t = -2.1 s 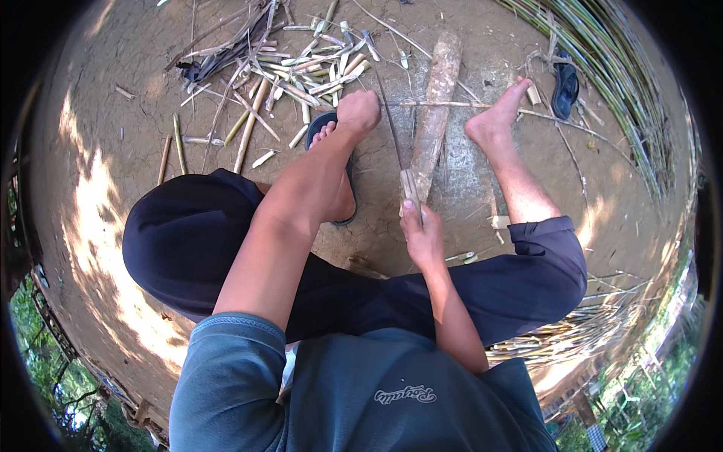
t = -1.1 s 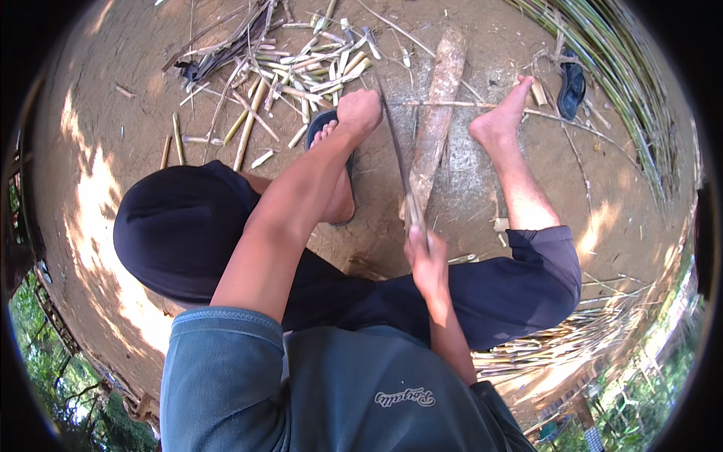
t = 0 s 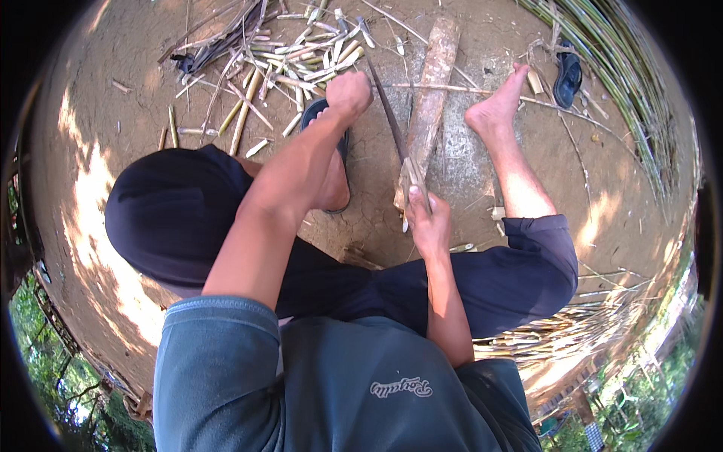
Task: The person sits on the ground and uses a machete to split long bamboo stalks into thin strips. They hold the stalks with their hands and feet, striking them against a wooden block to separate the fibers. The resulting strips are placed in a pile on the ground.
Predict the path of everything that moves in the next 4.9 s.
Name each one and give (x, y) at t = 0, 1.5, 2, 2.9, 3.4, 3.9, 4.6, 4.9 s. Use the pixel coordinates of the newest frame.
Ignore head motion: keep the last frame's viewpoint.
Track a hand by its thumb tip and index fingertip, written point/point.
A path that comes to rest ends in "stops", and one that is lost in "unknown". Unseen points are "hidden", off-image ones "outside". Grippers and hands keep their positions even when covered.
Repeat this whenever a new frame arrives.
hand saw with wooden handle: (399, 141) (399, 150) (395, 165) (395, 162) (396, 147) (395, 154) (405, 149) (388, 146)
thin dry bamboo stalk: (486, 92) (488, 91) (491, 94) (485, 91) (480, 90) (473, 85) (487, 94) (466, 80)
left hand: (362, 89)/(359, 90) (366, 87)/(359, 91) (358, 98)/(353, 95) (353, 107)/(359, 101) (356, 106)/(360, 100) (349, 107)/(354, 101) (364, 108)/(370, 101) (343, 102)/(348, 94)
right hand: (413, 201)/(407, 215) (420, 201)/(415, 218) (413, 219)/(416, 243) (410, 210)/(414, 233) (414, 198)/(416, 219) (416, 206)/(417, 231) (423, 199)/(422, 223) (412, 196)/(414, 220)

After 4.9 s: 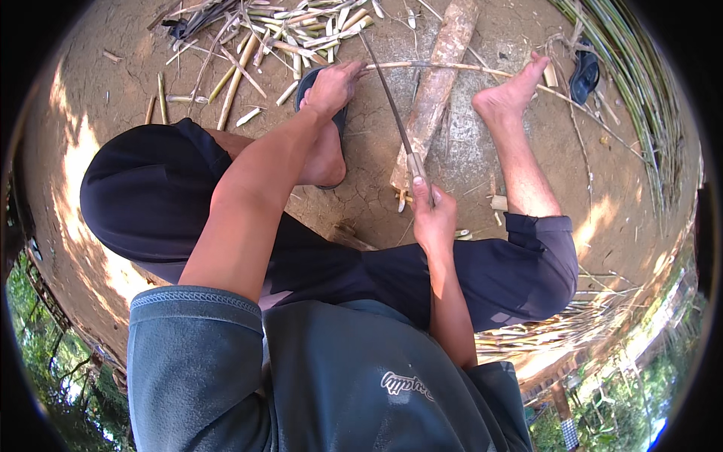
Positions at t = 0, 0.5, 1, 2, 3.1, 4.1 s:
hand saw with wooden handle: (400, 127) (407, 137) (421, 145) (531, 169) (484, 142) (471, 135)
thin dry bamboo stalk: (491, 71) (502, 78) (515, 88) (527, 113) (513, 88) (513, 86)
left hand: (357, 74)/(363, 67) (363, 80)/(367, 75) (380, 81)/(384, 74) (400, 77)/(388, 71) (395, 82)/(384, 79) (411, 75)/(407, 80)
right hand: (419, 183)/(417, 209) (425, 198)/(421, 221) (431, 202)/(425, 212) (509, 226)/(489, 238) (477, 205)/(463, 223) (468, 199)/(457, 218)

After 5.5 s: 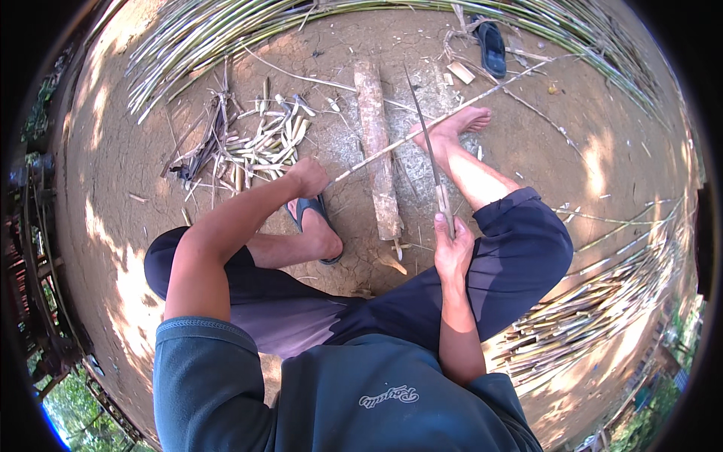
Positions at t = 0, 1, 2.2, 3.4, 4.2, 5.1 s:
hand saw with wooden handle: (434, 164) (327, 141) stops
thin dry bamboo stalk: (441, 120) (395, 8) (431, 43) (547, 169) hidden hidden
short bamboo end piece: hidden hidden (199, 148) (443, 353) hidden hidden
left hand: (314, 187)/(310, 184) (243, 53)/(222, 51) (168, 136)/(227, 179) (421, 372)/(384, 360) (273, 199)/(278, 159) (270, 208)/(269, 179)
right hand: (439, 213)/(445, 233) (349, 130)/(397, 98) (311, 109)/(412, 59) (469, 144)/(495, 151) (589, 350)/(596, 355) (545, 233)/(546, 233)

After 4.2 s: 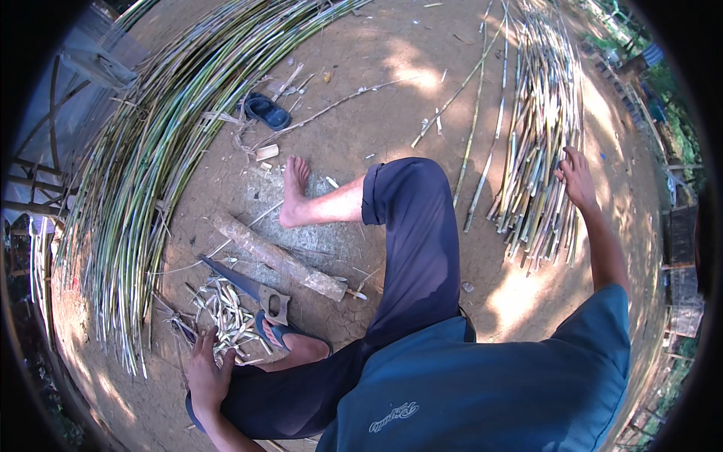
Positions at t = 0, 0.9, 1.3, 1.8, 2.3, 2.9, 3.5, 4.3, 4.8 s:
short yellowish bamboo stalk: (455, 95) (455, 95) (467, 98) (551, 146) hidden hidden hidden hidden hidden
bunch of green bamboo stalks: hidden hidden hidden hidden hidden hidden (162, 252) (166, 224) (161, 214)
left hand: (232, 352)/(215, 330) (242, 356)/(229, 343) (226, 373)/(215, 363) (210, 329)/(197, 315) (220, 360)/(205, 342) (198, 335)/(193, 327) (171, 288)/(167, 287) (158, 274)/(151, 279) (157, 287)/(151, 293)
right hand: (557, 170)/(566, 164) (437, 158)/(438, 157) (424, 141)/(432, 146) (553, 178)/(547, 196) (554, 186)/(567, 200) (387, 156)/(381, 131) (253, 269)/(241, 259) (253, 256)/(242, 244) (256, 270)/(248, 258)

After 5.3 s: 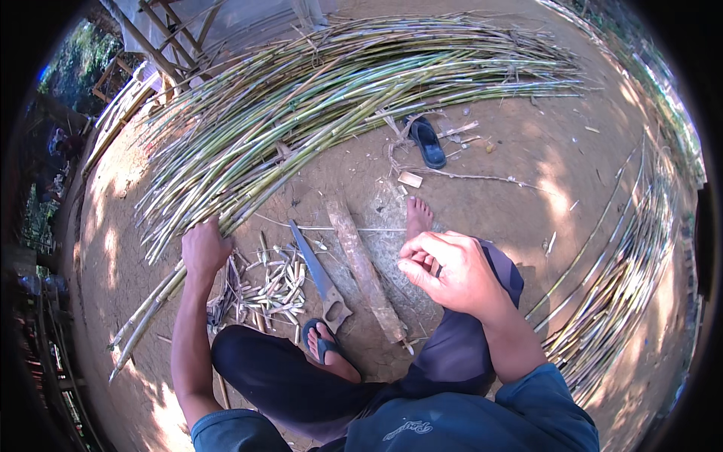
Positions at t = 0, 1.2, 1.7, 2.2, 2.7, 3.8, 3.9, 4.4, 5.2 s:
bunch of green bamboo stalks: (288, 167) (369, 197) (416, 154) (446, 178) (498, 167) (517, 191) stops
dark blue flip-flop: (427, 142) (427, 142) (427, 142) (427, 142) (427, 142) (427, 142) (429, 144) (435, 153) (492, 254)
left hand: (223, 238)/(214, 231) (175, 424)/(166, 422) (182, 383)/(175, 383) (184, 301)/(176, 287) (404, 207)/(390, 205) (301, 270)/(301, 265) (302, 278)/(302, 273) (296, 284)/(297, 280) (277, 265)/(277, 259)
right hand: (406, 266)/(412, 255) (264, 314)/(266, 329) (503, 94)/(482, 105) (529, 112)/(527, 117) (476, 265)/(477, 261) (445, 205)/(451, 203) (440, 173)/(452, 164) (436, 181)/(459, 169) (495, 297)/(512, 277)

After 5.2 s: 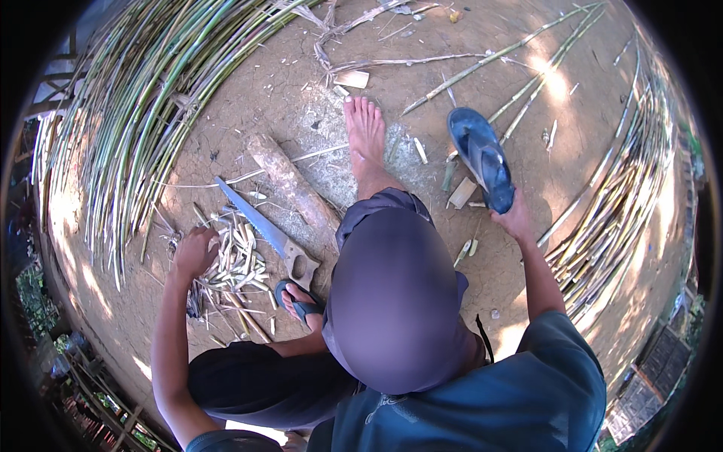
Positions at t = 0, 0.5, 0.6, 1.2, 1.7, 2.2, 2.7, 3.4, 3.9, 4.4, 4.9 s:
single green bamboo stalk: (540, 86) (540, 86) (540, 86) (540, 86) (540, 86) (540, 86) (540, 86) (540, 105) (542, 93) (663, 139) (447, 338)
dark blue flip-flop: (481, 158) (348, 87) (270, 71) (152, 332) (152, 321) (180, 297) (173, 329) stops
left hand: (216, 247)/(215, 239) (189, 253)/(189, 241) (190, 235)/(191, 217) (174, 313)/(168, 313) (169, 319)/(165, 314) (198, 309)/(200, 309) (204, 323)/(199, 328) (152, 306)/(153, 301) (165, 314)/(166, 311) (207, 288)/(210, 280) (342, 246)/(337, 243)
right hand: (491, 210)/(510, 182) (395, 148)/(398, 108) (325, 136)/(325, 94) (258, 240)/(212, 209) (332, 142)/(302, 106) (362, 129)/(336, 91) (442, 122)/(450, 103) (472, 175)/(485, 179) (464, 156)/(464, 164) (544, 100)/(545, 121) (277, 309)/(289, 315)

